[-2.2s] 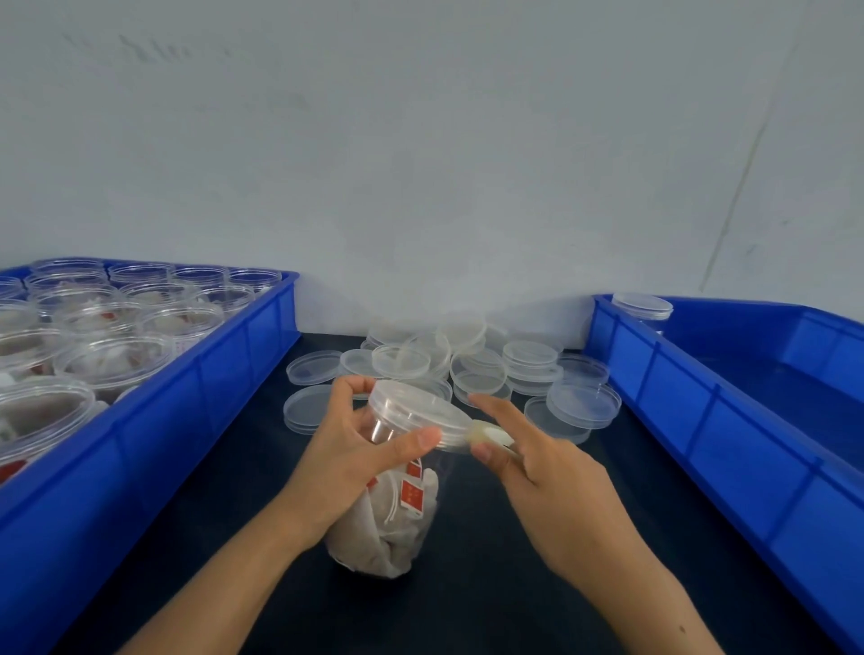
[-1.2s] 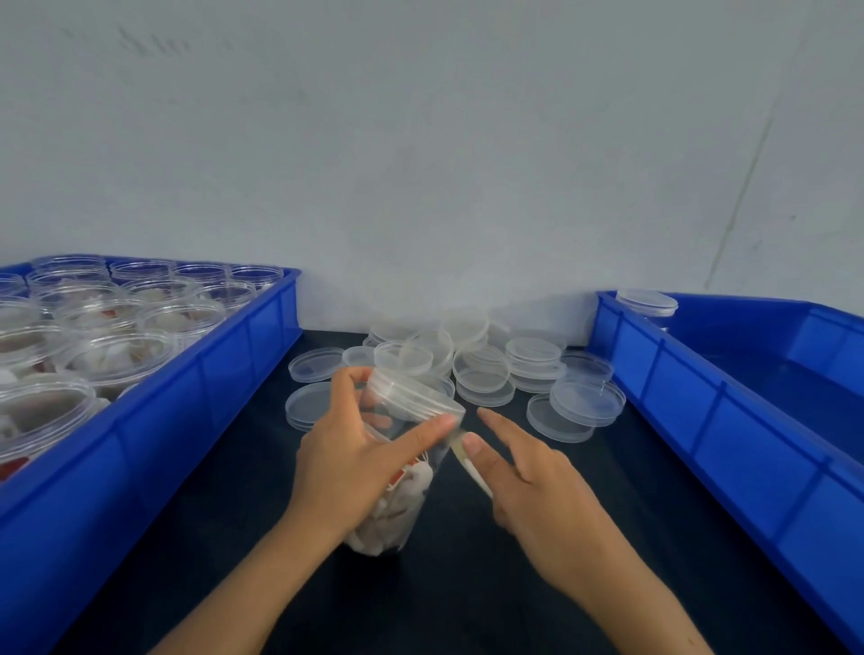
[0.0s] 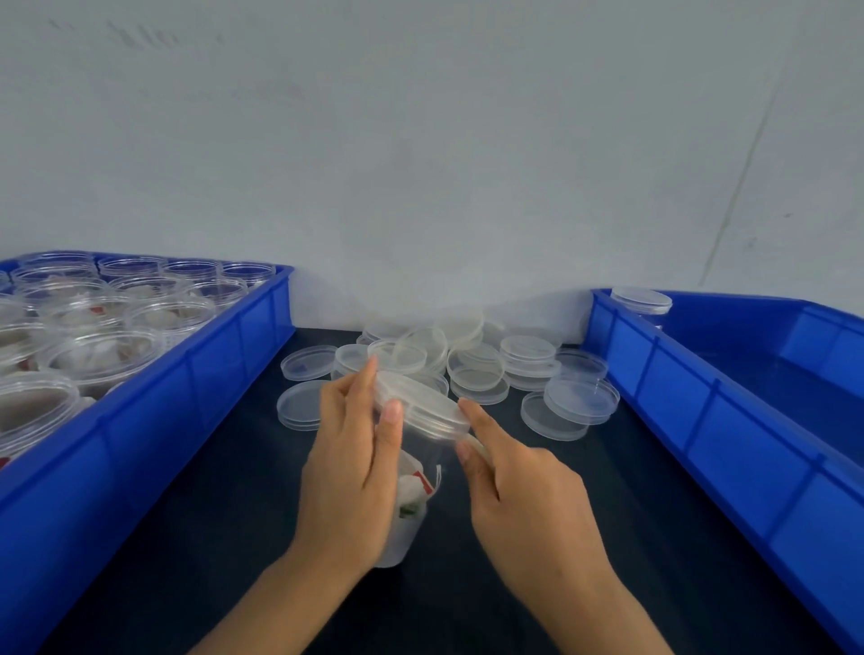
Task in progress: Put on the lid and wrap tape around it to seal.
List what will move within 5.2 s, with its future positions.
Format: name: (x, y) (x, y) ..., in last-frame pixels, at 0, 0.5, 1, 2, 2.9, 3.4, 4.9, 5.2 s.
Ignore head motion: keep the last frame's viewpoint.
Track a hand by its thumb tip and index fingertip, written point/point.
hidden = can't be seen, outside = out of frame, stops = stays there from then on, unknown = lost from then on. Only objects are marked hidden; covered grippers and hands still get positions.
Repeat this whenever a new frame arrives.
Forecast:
clear lidded cup of tea bags: (412, 475) (385, 470) (396, 482) (386, 484) (400, 481) (382, 481) (373, 473) (381, 479)
roll of clear tape: (478, 448) (468, 473) (489, 438) (476, 438) (475, 442) (472, 430) (470, 442) (476, 435)
left hand: (409, 395)/(388, 347) (448, 430)/(396, 381) (425, 452)/(406, 388) (429, 446)/(400, 377) (464, 463)/(409, 371) (428, 451)/(403, 388) (410, 447)/(378, 385) (410, 469)/(395, 387)
right hand: (460, 429)/(460, 372) (465, 430)/(468, 382) (476, 425)/(458, 384) (470, 427)/(451, 395) (466, 431)/(453, 370) (475, 427)/(459, 412) (458, 439)/(452, 398) (464, 432)/(458, 391)

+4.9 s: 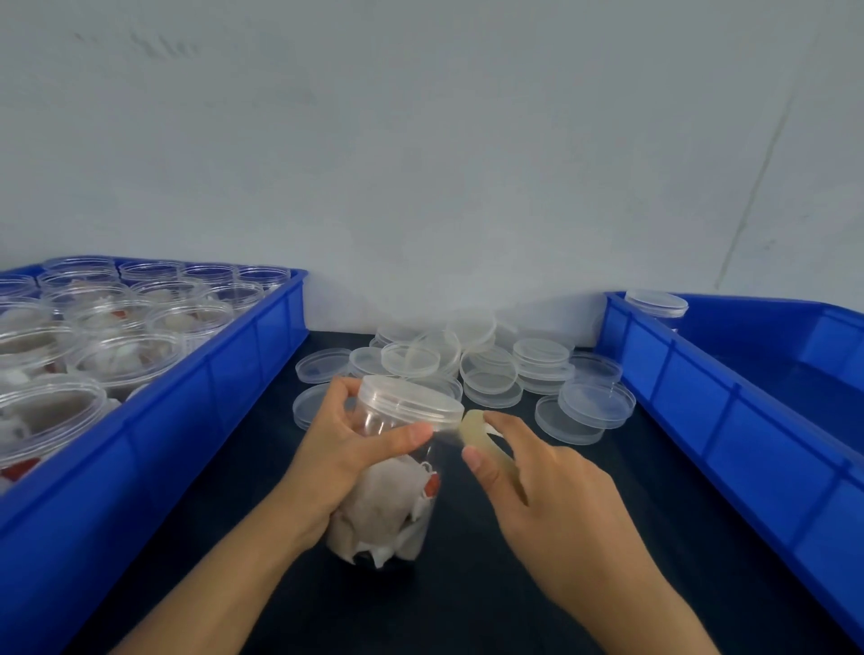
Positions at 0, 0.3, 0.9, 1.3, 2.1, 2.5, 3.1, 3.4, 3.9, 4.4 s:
clear lidded cup of tea bags: (391, 475) (400, 482) (405, 482) (410, 473) (411, 479) (409, 440) (403, 431) (407, 433) (414, 428) (421, 427)
roll of clear tape: (489, 446) (495, 439) hidden hidden hidden (491, 470) (482, 441) (485, 443) (491, 435) (502, 423)
left hand: (429, 450)/(395, 388) (432, 472)/(412, 390) (437, 464)/(425, 390) (479, 476)/(423, 374) (484, 473)/(418, 383) (488, 484)/(414, 375) (475, 471)/(400, 367) (480, 474)/(403, 362) (490, 468)/(402, 359) (497, 468)/(414, 359)
right hand: (478, 443)/(470, 402) (483, 436)/(475, 395) (480, 436)/(457, 396) (471, 443)/(456, 438) (480, 448)/(479, 373) (474, 453)/(485, 471) (466, 453)/(498, 487) (466, 447)/(496, 484) (489, 435)/(503, 479) (504, 426)/(506, 467)

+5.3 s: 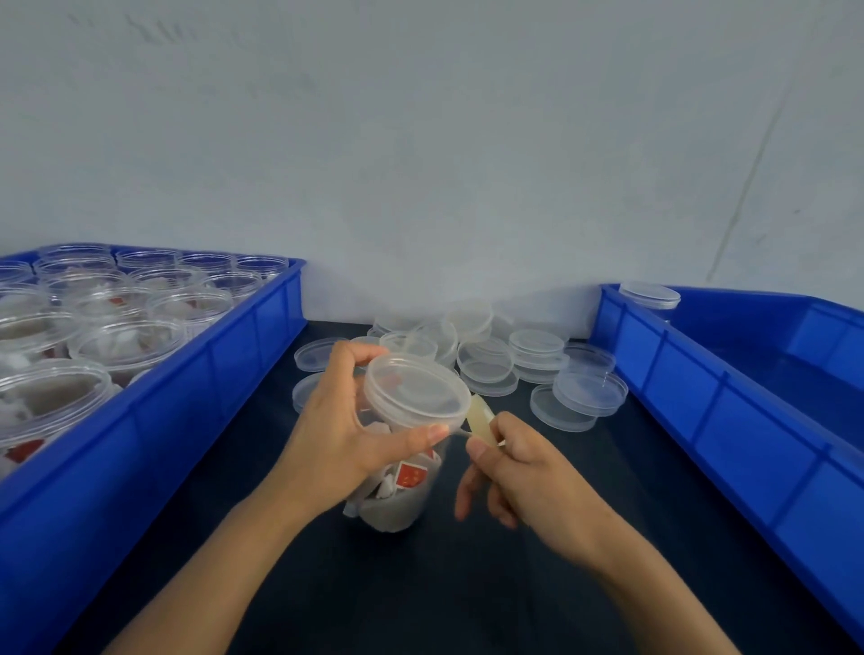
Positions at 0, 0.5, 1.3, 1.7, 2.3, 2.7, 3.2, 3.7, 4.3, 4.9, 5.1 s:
clear lidded cup of tea bags: (405, 446) (424, 445) (436, 407) (438, 400) (442, 399) (446, 402) (437, 393) (414, 417) (440, 457) stops
roll of clear tape: (482, 424) (489, 422) (512, 412) (518, 405) (514, 408) (512, 407) (552, 385) (534, 421) (543, 455) stops
left hand: (447, 443)/(400, 351) (474, 446)/(410, 371) (505, 446)/(439, 341) (502, 445)/(435, 337) (501, 449)/(447, 334) (520, 465)/(454, 343) (502, 442)/(431, 327) (482, 429)/(401, 336) (494, 442)/(436, 364) (494, 431)/(436, 371) (486, 425)/(435, 368)
right hand: (465, 437)/(483, 458) (460, 430)/(479, 463) (491, 420)/(507, 453) (492, 418)/(532, 457) (498, 419)/(518, 448) (514, 411)/(528, 446) (546, 383)/(550, 422) (497, 412)/(512, 438) (475, 398)/(462, 350) (484, 395)/(464, 357) (456, 424)/(464, 357)

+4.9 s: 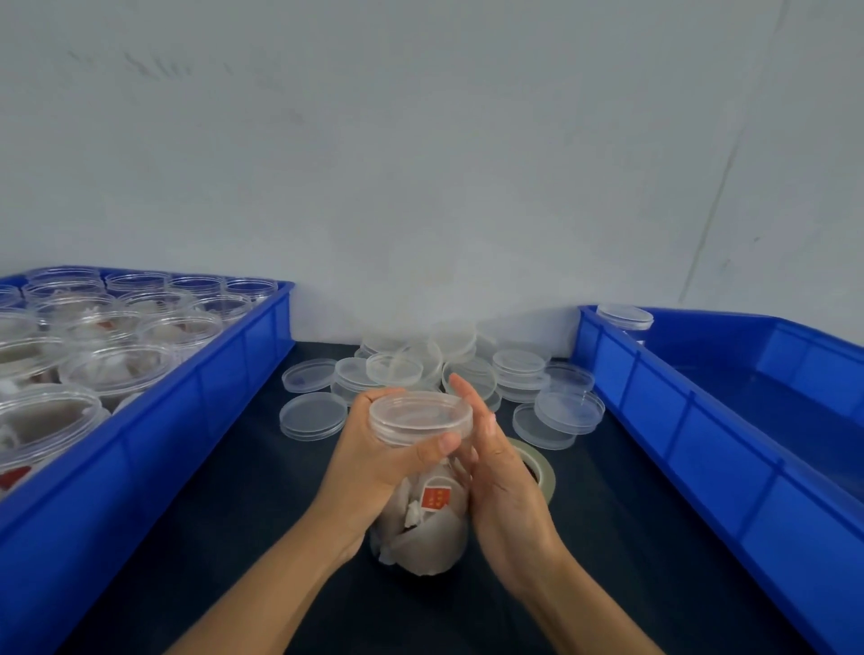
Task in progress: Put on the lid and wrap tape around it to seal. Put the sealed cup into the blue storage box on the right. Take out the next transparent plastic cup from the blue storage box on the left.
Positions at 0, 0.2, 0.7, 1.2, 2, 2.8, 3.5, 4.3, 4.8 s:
clear lidded cup of tea bags: (421, 483) (421, 482) (499, 393) (693, 271) (663, 353) (657, 346) stops
clear plastic cup of tea bags: (38, 438) (38, 438) (38, 438) (38, 438) (38, 438) (38, 438) (38, 438) outside (209, 277)
left hand: (471, 452)/(419, 394) (463, 446)/(417, 391) (541, 358)/(477, 312) (687, 252)/(658, 209) (654, 349)/(635, 329) (567, 321)/(574, 315) (198, 393)/(220, 374) (16, 469)/(16, 461) (266, 296)/(192, 197)
right hand: (462, 417)/(444, 380) (436, 446)/(445, 381) (472, 405)/(528, 321) (666, 261)/(721, 225) (646, 366)/(665, 339) (605, 327)/(610, 304) (243, 388)/(229, 368) (55, 419)/(77, 415) (259, 275)/(260, 267)

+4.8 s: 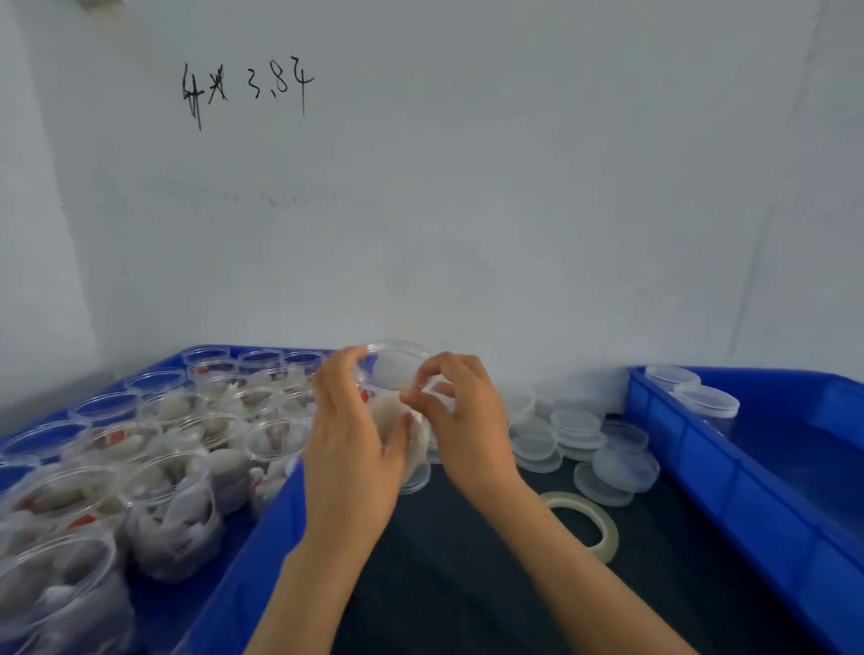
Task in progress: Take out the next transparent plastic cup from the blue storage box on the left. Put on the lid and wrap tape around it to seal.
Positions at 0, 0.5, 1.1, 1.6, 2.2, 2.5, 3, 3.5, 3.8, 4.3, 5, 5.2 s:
clear plastic cup of tea bags: (396, 405) (485, 484) (458, 477) (457, 470) (470, 488) (472, 493) (482, 503) (482, 507) (493, 504) stops
translucent round plastic lid: hidden hidden hidden (517, 443) (530, 500) (542, 495) (542, 487) (539, 491) (549, 498) (541, 499) stops
left hand: (415, 407)/(372, 347) (513, 547)/(466, 474) (482, 533)/(435, 475) (479, 513)/(441, 465) (450, 486)/(448, 466) (460, 487)/(457, 467) (465, 486)/(476, 482) (465, 480)/(493, 516) (485, 487)/(472, 454) (488, 494)/(468, 461) (482, 493)/(478, 475) (485, 499)/(474, 470)
right hand: (405, 389)/(410, 388) (522, 465)/(522, 459) (463, 459)/(502, 425) (484, 471)/(522, 408) (512, 518)/(544, 449) (534, 477)/(540, 450) (535, 473)/(536, 436) (533, 480)/(525, 437) (544, 463)/(536, 438) (535, 476)/(523, 452) (530, 484)/(518, 454) (541, 478)/(522, 462)

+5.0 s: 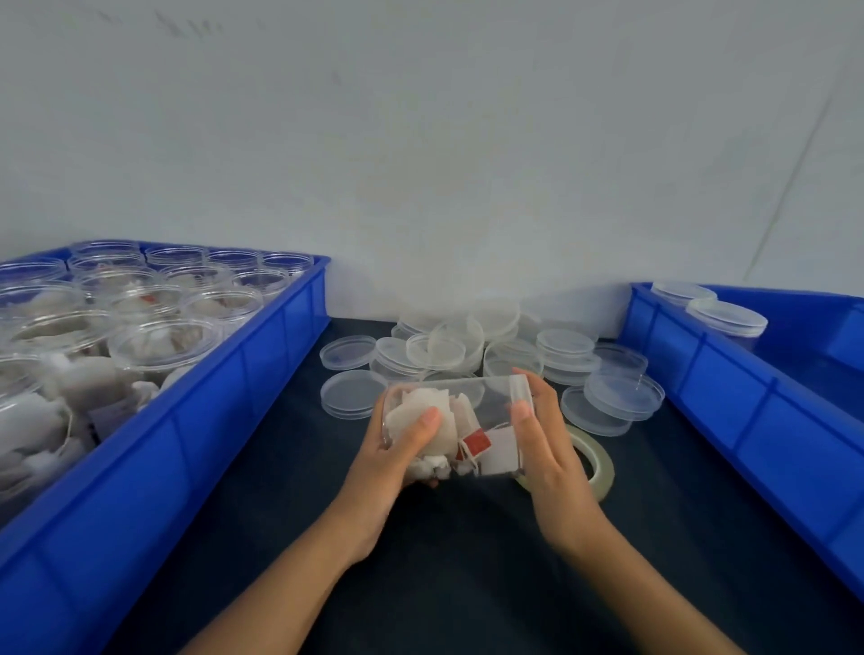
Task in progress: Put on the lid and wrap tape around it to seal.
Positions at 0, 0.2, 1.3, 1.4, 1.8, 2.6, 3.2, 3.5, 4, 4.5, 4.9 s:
roll of clear tape: (572, 463) (572, 463) (572, 463) (572, 463) (572, 463) (572, 463) (572, 463) (572, 463) (559, 455) (532, 456) (533, 457)
clear plastic cup of tea bags: (454, 428) (458, 428) (464, 423) (468, 421) (461, 416) (454, 419) (472, 428) (448, 407) (428, 414) stops
translucent round plastic lid: (521, 421) (527, 425) (535, 422) (541, 418) (529, 403) (522, 407) (535, 414) (468, 366) (428, 367) stops
left hand: (445, 414)/(443, 393) (448, 421)/(437, 385) (458, 421)/(441, 383) (464, 428)/(437, 373) (456, 416)/(448, 379) (442, 403)/(425, 382) (480, 467)/(431, 359) (472, 461)/(414, 395) (456, 450)/(379, 375) (486, 483)/(498, 428) (496, 492)/(502, 461)
right hand: (512, 402)/(498, 368) (529, 395)/(502, 378) (536, 366)/(505, 384) (543, 375)/(514, 388) (521, 394)/(504, 354) (499, 403)/(506, 353) (537, 386)/(522, 371) (532, 384)/(541, 352) (515, 442)/(524, 446) (482, 453)/(505, 483) (486, 465)/(488, 477)

